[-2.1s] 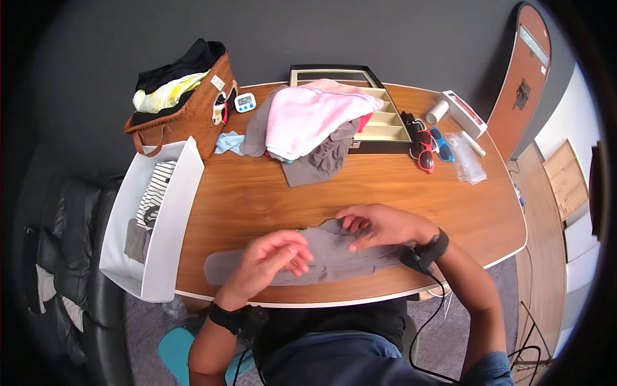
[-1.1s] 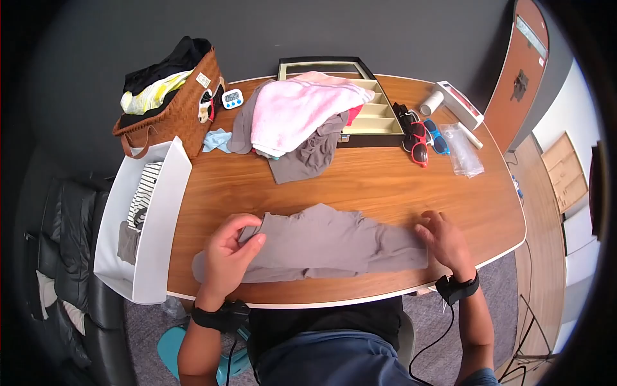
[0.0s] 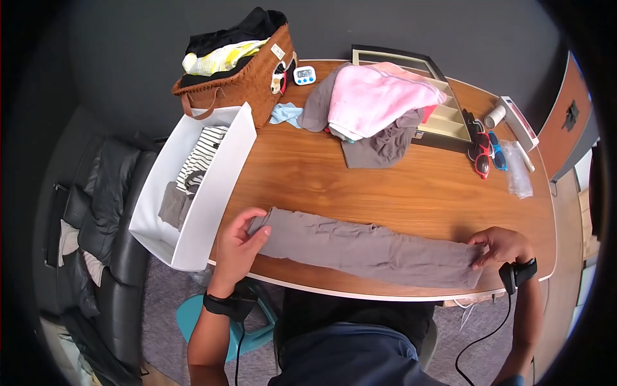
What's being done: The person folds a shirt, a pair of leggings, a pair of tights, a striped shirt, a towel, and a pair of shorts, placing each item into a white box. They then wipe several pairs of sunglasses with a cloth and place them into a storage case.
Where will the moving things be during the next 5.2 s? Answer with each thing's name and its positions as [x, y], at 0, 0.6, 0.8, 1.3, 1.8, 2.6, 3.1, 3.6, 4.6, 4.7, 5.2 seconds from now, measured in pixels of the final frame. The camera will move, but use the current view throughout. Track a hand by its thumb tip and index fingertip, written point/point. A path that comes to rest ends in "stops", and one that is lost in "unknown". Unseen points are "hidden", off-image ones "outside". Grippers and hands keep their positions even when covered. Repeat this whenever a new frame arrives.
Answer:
grey tights: [362, 251] [396, 248] [407, 248] [399, 246] [406, 241] [373, 244] [341, 255] [160, 214] [175, 213] [176, 212] [166, 219]
left hand: [268, 230]/[265, 214] [310, 240]/[309, 230] [325, 244]/[325, 235] [344, 247]/[345, 237] [364, 251]/[368, 241] [342, 245]/[330, 220] [333, 249]/[315, 199] [146, 210]/[149, 190] [169, 232]/[168, 217] [168, 224]/[166, 211] [360, 131]/[365, 112]
right hand: [473, 271]/[470, 253] [485, 258]/[496, 241] [489, 253]/[494, 234] [445, 236]/[442, 200] [458, 234]/[472, 213] [403, 232]/[416, 212] [351, 246]/[357, 222] [337, 248]/[326, 220] [335, 251]/[327, 239] [337, 249]/[326, 237] [342, 247]/[329, 249]

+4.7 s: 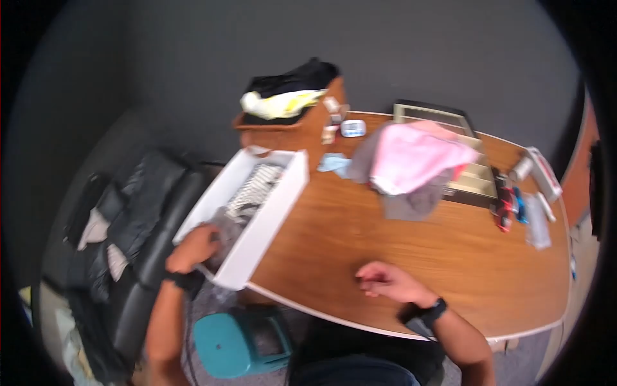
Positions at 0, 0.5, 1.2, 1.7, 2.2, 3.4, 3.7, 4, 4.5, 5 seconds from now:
pink striped towel: [416, 156] [423, 154] [403, 198] [422, 247] [402, 269] [405, 270] [405, 268] [410, 258] [446, 161] [428, 241]
left hand: [217, 243]/[217, 232] [398, 188]/[404, 171] [415, 144]/[421, 138] [343, 238]/[358, 223] [345, 247]/[340, 243] [377, 211]/[372, 207] [377, 219]/[372, 217] [366, 192]/[361, 192] [294, 74]/[280, 81] [366, 127]/[357, 125]
right hand: [367, 286]/[360, 276] [372, 285]/[360, 286] [442, 230]/[432, 202] [536, 207]/[518, 184] [469, 241]/[481, 218] [473, 231]/[478, 231] [478, 224]/[483, 224] [503, 211]/[505, 212] unknown

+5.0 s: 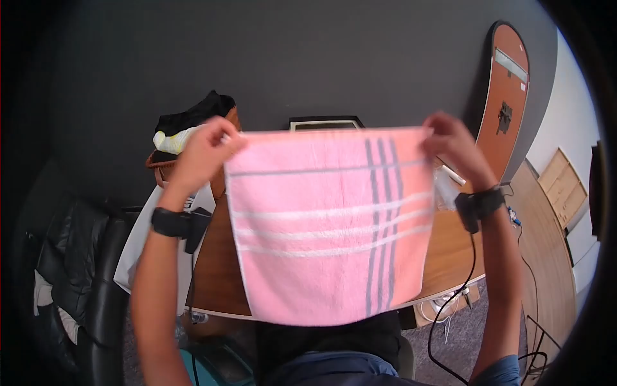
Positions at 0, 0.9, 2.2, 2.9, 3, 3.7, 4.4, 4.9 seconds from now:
pink striped towel: [328, 227] [333, 271] [331, 276] [282, 252] [262, 250] [155, 267] [147, 268] [147, 268]
left hand: [243, 142]/[236, 142] [266, 297]/[266, 294] [306, 250]/[309, 241] [254, 237]/[253, 215] [227, 229]/[223, 206] [131, 269]/[122, 255] [265, 170]/[262, 156] [264, 171]/[266, 160]
right hand: [428, 139]/[425, 133] [408, 291]/[400, 284] [342, 265]/[329, 236] [315, 257]/[306, 230] [299, 261]/[289, 237] [286, 267]/[279, 264] [316, 258]/[308, 256] [317, 244]/[309, 239]

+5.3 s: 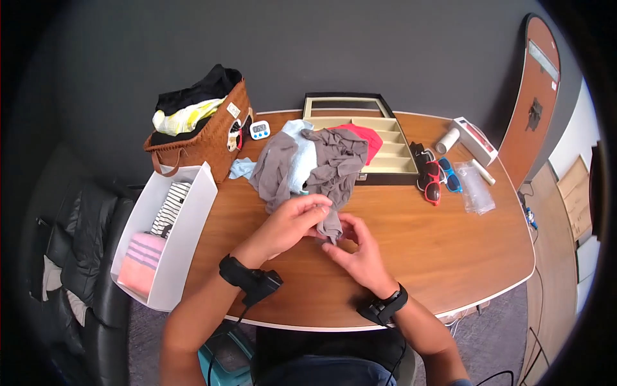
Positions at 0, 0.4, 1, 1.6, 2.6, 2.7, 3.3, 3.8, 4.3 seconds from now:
grey tights: [284, 188] [334, 231] [360, 247] [378, 266] [359, 268] [358, 267] [349, 263] [371, 266] [370, 270]
left hand: [323, 214]/[334, 206] [344, 250]/[349, 225] [257, 252]/[256, 251] [281, 254]/[277, 238] [387, 268]/[396, 278] [382, 268]/[391, 278] [384, 278]/[381, 278] [271, 282]/[272, 290] [229, 280]/[221, 276]
right hand: [327, 245]/[337, 219] [369, 245]/[362, 239] [476, 221]/[467, 213] [460, 247]/[454, 250] [424, 248]/[399, 257] [424, 247]/[399, 257] [396, 253]/[388, 255] [495, 233]/[496, 234] [500, 258]/[501, 254]

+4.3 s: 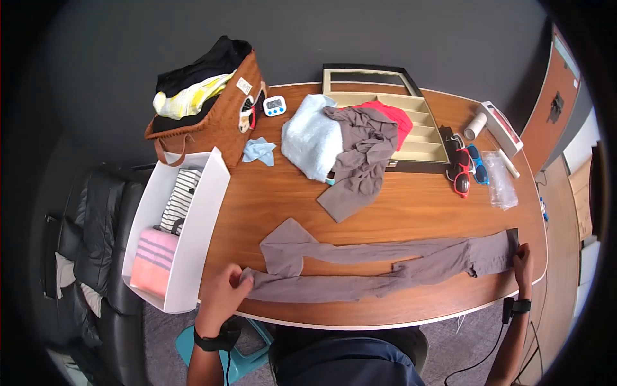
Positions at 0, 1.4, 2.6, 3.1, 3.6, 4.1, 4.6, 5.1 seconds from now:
grey tights: [395, 265] [435, 256] [438, 256] [440, 253] [428, 255] [426, 252] [429, 251] [432, 247]
left hand: [249, 281]/[240, 276] [237, 229]/[239, 230] [238, 228]/[238, 228] [237, 227]/[237, 228] [241, 230]/[239, 228] [226, 230]/[228, 225] [240, 238]/[238, 224] [271, 295]/[273, 288]
right hand: [517, 258]/[519, 254] [518, 238]/[516, 232] [533, 237]/[534, 235] [534, 261]/[536, 261] [514, 238]/[520, 233] [530, 233]/[531, 236] [532, 236]/[537, 232] [519, 278]/[518, 268]

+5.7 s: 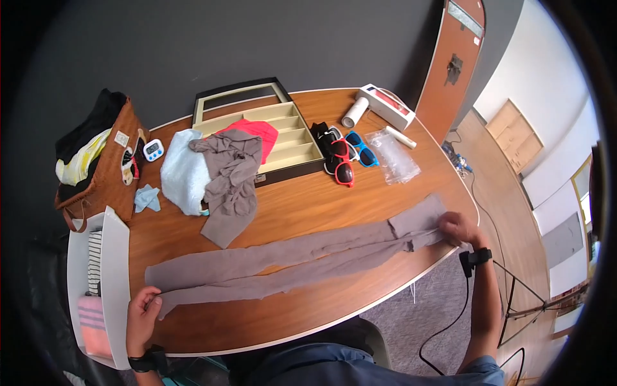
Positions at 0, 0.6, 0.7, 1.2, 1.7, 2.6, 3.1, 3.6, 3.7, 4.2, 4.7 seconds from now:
grey tights: [318, 256] [306, 247] [315, 246] [323, 245] [324, 245] [284, 254] [284, 251] [291, 248] stops
left hand: [159, 300]/[159, 293] [158, 283]/[154, 269] [156, 284]/[152, 271] [150, 283]/[146, 274] [144, 278]/[142, 272] [137, 268]/[131, 260] [123, 260]/[118, 253] [157, 279]/[156, 271] [157, 279]/[157, 274] [158, 281]/[156, 281] [161, 286]/[152, 278]
right hand: [443, 225]/[442, 224] [429, 207]/[431, 201] [440, 212]/[442, 202] [458, 242]/[458, 239] [463, 236]/[462, 233] [442, 208]/[447, 196] [451, 198]/[450, 192] [448, 199]/[446, 196] stops

